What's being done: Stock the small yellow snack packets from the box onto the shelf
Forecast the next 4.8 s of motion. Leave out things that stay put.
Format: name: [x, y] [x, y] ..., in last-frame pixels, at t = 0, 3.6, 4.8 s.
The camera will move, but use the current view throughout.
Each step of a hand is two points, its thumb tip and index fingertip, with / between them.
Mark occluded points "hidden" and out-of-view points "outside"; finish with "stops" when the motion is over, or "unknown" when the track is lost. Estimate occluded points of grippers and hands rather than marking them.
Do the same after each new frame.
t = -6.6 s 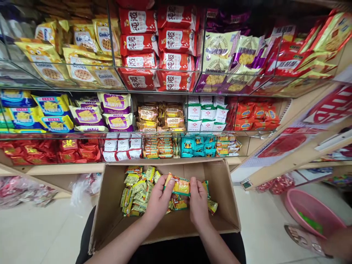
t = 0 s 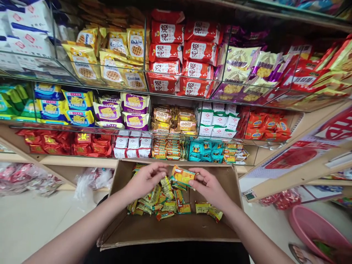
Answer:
bunch of small yellow snack packets: hidden [180, 182] [183, 189]
left hand: [165, 174]/[169, 167] [164, 200]/[169, 192] [179, 178]/[183, 185]
right hand: [191, 181]/[189, 172] [182, 186]/[180, 181] [190, 184]/[190, 189]

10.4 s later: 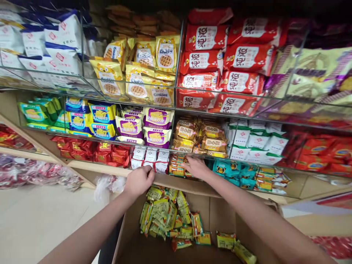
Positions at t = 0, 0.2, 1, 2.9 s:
open cardboard box: [195, 227] [198, 241] [204, 249] [204, 249]
bunch of small yellow snack packets: hidden hidden [222, 239] [212, 225]
left hand: [152, 171]/[149, 176] [153, 171]/[150, 175] [173, 248]/[184, 234] [195, 216]/[191, 200]
right hand: [183, 164]/[185, 161] [205, 221]/[200, 215] [224, 242]/[223, 237] [215, 237]/[215, 230]

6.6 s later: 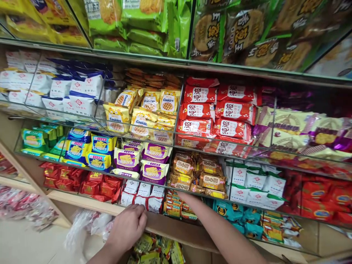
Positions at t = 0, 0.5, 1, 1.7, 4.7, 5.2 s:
open cardboard box: [198, 251] [197, 263] outside outside outside outside

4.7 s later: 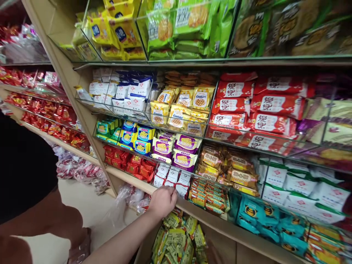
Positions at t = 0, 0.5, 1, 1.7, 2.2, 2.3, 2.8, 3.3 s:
open cardboard box: [212, 246] outside outside stops
bunch of small yellow snack packets: hidden [198, 246] [196, 244] outside outside outside [220, 252] outside
left hand: [175, 190]/[174, 197] [174, 193]/[175, 195] outside [205, 237]/[213, 239] [216, 263]/outside [213, 255]/outside [223, 257]/[211, 228] outside/[214, 241]

